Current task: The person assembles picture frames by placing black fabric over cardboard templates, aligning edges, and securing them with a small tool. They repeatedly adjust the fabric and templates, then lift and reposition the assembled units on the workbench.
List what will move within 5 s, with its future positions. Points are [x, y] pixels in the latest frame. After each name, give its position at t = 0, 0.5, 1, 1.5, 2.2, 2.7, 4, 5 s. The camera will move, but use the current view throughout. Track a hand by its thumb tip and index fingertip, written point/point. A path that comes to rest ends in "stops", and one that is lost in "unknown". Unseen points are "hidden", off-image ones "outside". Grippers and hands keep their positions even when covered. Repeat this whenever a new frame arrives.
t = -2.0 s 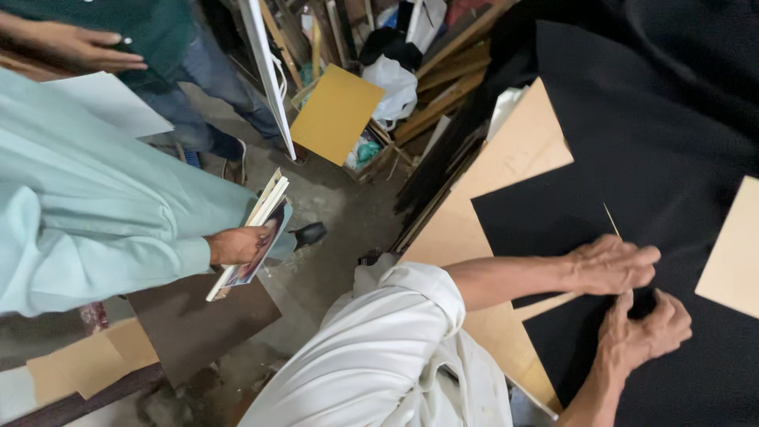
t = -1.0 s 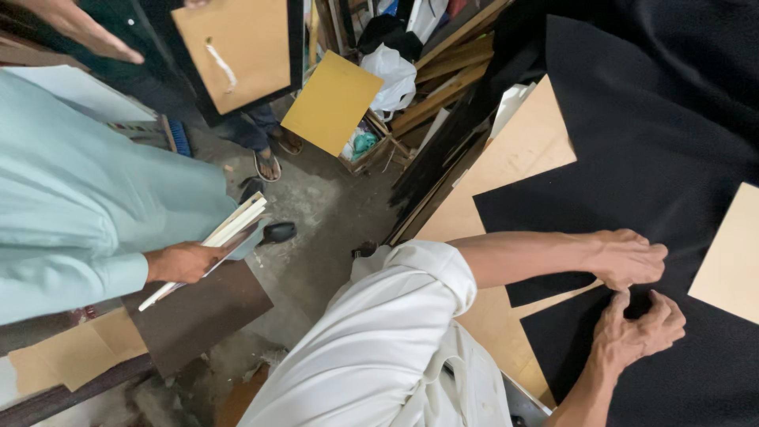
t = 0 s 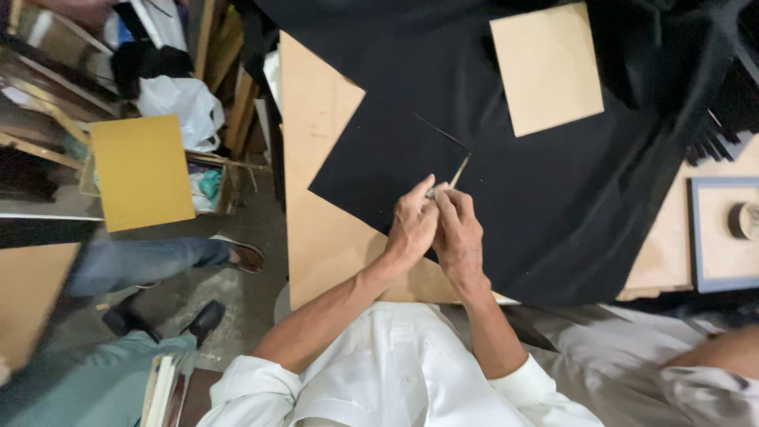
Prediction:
large black fabric sheet: [522, 160] [522, 160] [522, 160] [522, 160] [424, 41] [410, 44] [414, 60] [472, 111]
small metal blade: [433, 192] [443, 187] [442, 175] [420, 169] [392, 117] [374, 107] [362, 101] [397, 155]
left hand: [435, 198]/[433, 173] [359, 164]/[330, 148] [371, 151]/[362, 147] [344, 79]/[347, 59] [370, 68]/[363, 29] [365, 62]/[352, 21] [372, 67]/[353, 18] [372, 55]/[355, 16]
right hand: [436, 218]/[438, 193] [443, 196]/[443, 192] [439, 185]/[441, 179] [420, 178]/[419, 174] [385, 125]/[400, 116] [367, 113]/[373, 112] [358, 109]/[357, 111] [395, 164]/[399, 161]

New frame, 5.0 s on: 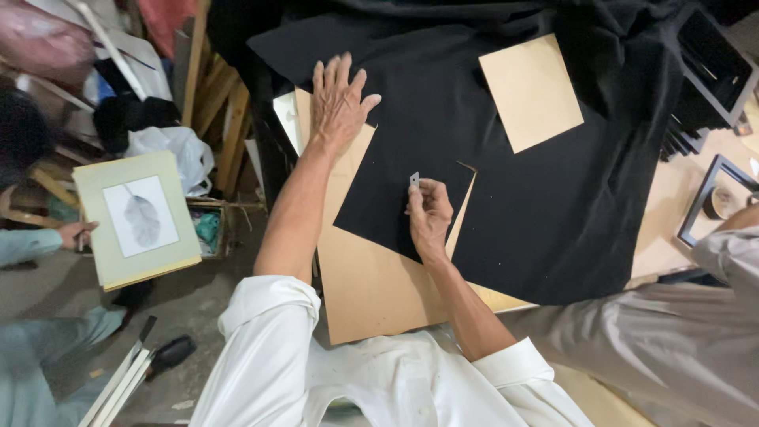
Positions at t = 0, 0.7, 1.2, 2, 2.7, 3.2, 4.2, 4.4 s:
large black fabric sheet: [486, 136] [511, 148] [495, 133] [487, 95] [478, 77] [475, 82] [483, 87] [485, 97]
small black fabric square: [397, 196] [397, 196] [412, 197] stops
small metal blade: [414, 180] [408, 179] [447, 146] [406, 112] [405, 93] [391, 114] [464, 109] [461, 125]
left hand: [381, 95]/[362, 62] [378, 74]/[372, 60] [386, 144]/[374, 141] [394, 136]/[391, 97] [396, 137]/[393, 97] [398, 137]/[394, 97] [397, 132]/[393, 97] [395, 123]/[391, 96]
right hand: [413, 189]/[416, 186] [408, 187]/[411, 184] [447, 153]/[446, 145] [417, 114]/[413, 108] [418, 100]/[412, 95] [405, 118]/[399, 112] [466, 119]/[466, 113] [464, 134]/[464, 129]

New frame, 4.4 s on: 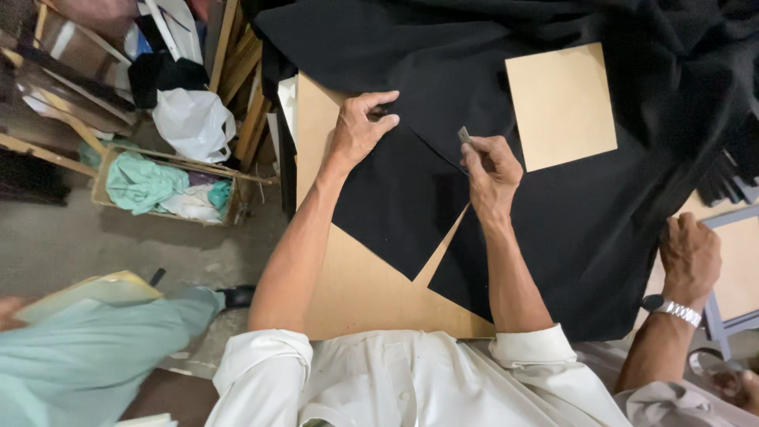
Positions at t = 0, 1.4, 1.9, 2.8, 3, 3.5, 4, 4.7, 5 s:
large black fabric sheet: [498, 107] [483, 107] [524, 180] [524, 180] [524, 180] [524, 180] [524, 180] [509, 195] [490, 184]
small black fabric square: [401, 199] [393, 199] [403, 195] [433, 159] [555, 85] [682, 80] hidden hidden hidden
small metal blade: [464, 135] [388, 113] [522, 160] [438, 253] [431, 252] [437, 252] [408, 257] [349, 228] [349, 228]
left hand: [396, 123]/[396, 92] [392, 132]/[397, 88] [392, 148]/[371, 82] [458, 119]/[457, 114] [626, 10]/[610, 13] [699, 54]/[698, 27] [395, 66]/[384, 19] [422, 58]/[416, 42] outside
right hand: [466, 146]/[467, 140] [402, 115]/[396, 108] [516, 164]/[528, 153] [441, 261]/[445, 253] [437, 261]/[442, 253] [442, 260]/[449, 251] [408, 272]/[417, 257] [444, 281]/[457, 261] [400, 244]/[407, 223]

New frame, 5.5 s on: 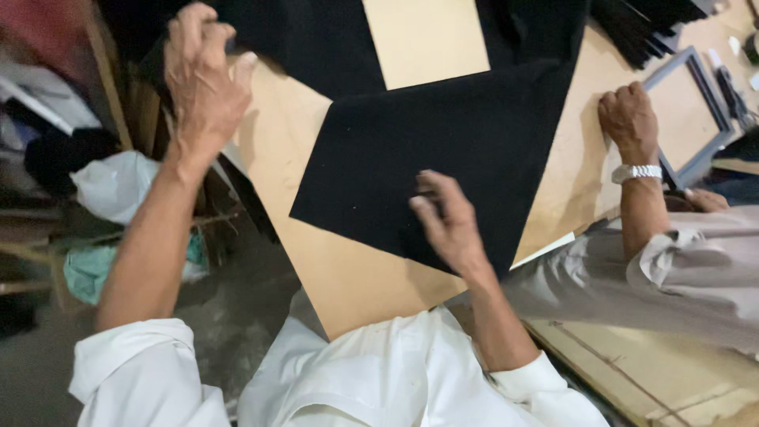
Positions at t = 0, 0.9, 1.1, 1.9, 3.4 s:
large black fabric sheet: [427, 125] [444, 119] [443, 117] [413, 131] [413, 131]
tan cardboard template: [427, 38] [427, 38] [427, 38] outside [397, 144]
left hand: [247, 63]/[224, 33] [323, 55]/[308, 20] [322, 35]/[306, 2] [412, 109]/[383, 78] [348, 256]/[321, 248]
right hand: [417, 204]/[424, 178] [497, 123]/[516, 95] [497, 124]/[517, 97] [472, 9]/[471, 5] [377, 222]/[381, 192]

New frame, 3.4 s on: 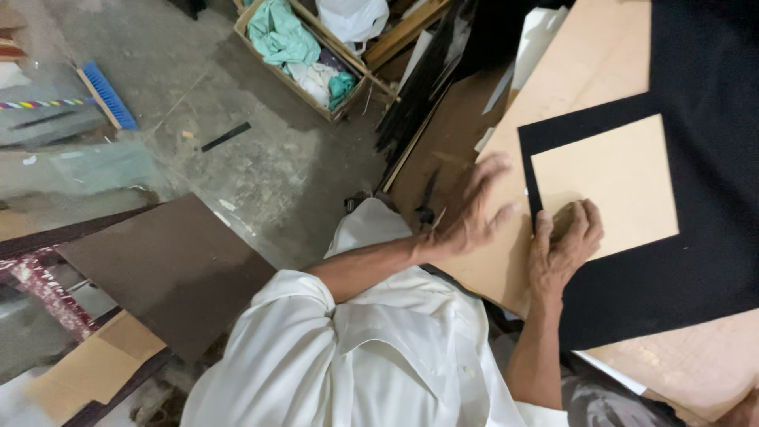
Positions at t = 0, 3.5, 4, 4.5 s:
white plastic bag: [352, 18] [354, 81] [355, 89] [350, 73]
left hand: [515, 209]/[507, 183] [363, 108]/[361, 93] [364, 84]/[364, 75] [361, 83]/[352, 64]

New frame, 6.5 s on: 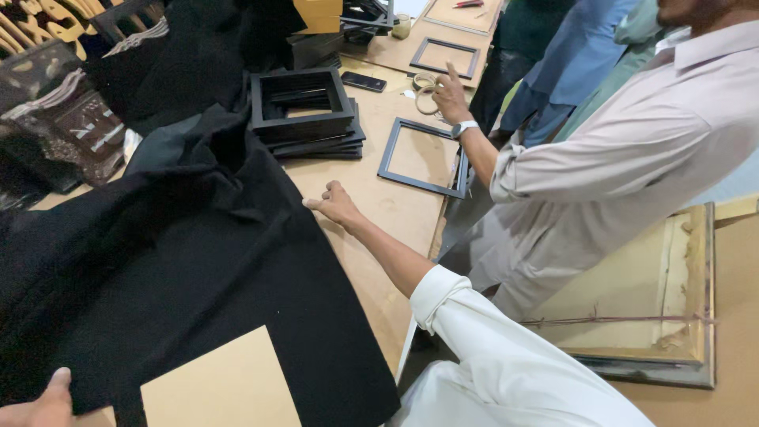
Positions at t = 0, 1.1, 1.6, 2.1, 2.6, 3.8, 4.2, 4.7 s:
large black fabric sheet: [166, 273] [252, 264] [255, 286] stops
tan cardboard template: [223, 391] [223, 391] [223, 391] [229, 380] [201, 399] [205, 405] stops
right hand: [300, 199]/[328, 180] [308, 183]/[317, 180] [321, 355]/[315, 327] [285, 392]/[294, 347] [267, 398]/[279, 364] [272, 393]/[283, 359] stops

